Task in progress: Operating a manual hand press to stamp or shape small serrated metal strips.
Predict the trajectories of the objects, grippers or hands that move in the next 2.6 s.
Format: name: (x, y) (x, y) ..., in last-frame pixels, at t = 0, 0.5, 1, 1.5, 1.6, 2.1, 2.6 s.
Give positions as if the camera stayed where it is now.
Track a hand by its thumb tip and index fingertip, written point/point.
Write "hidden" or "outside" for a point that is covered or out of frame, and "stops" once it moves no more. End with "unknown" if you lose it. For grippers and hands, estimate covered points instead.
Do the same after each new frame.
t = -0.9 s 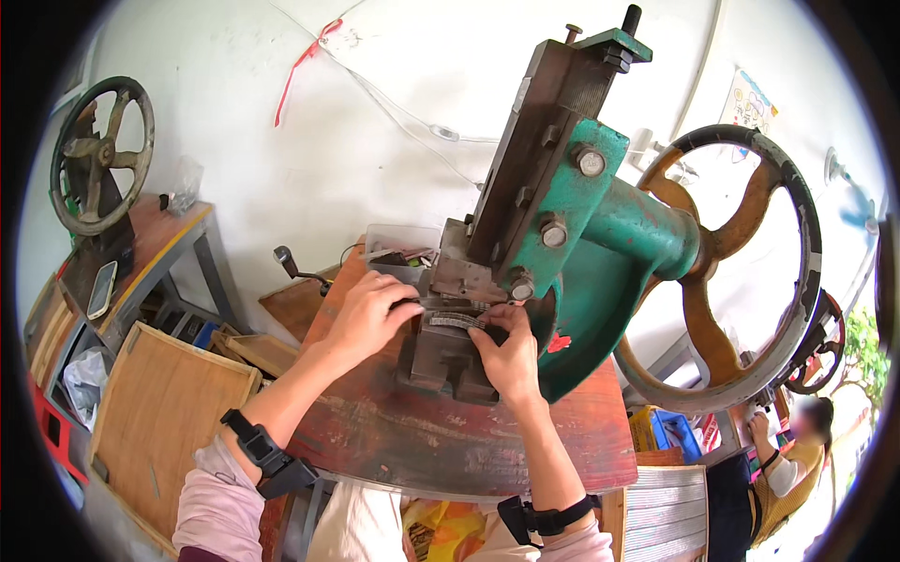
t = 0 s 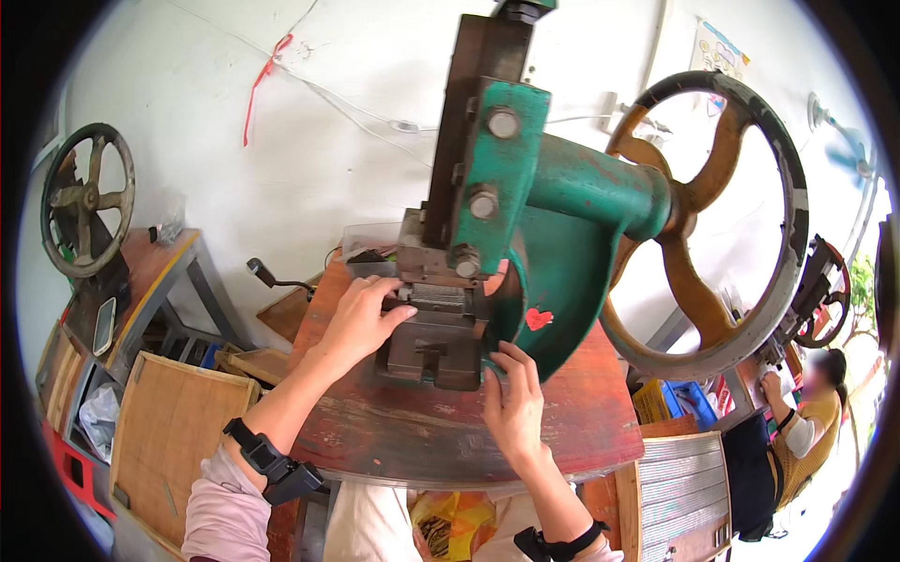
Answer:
right hand: (487, 370)/(497, 352) (440, 326)/(469, 295) (503, 407)/(525, 375) (537, 427)/(543, 414) (537, 428)/(542, 417) (534, 431)/(535, 423) (533, 433)/(535, 425)

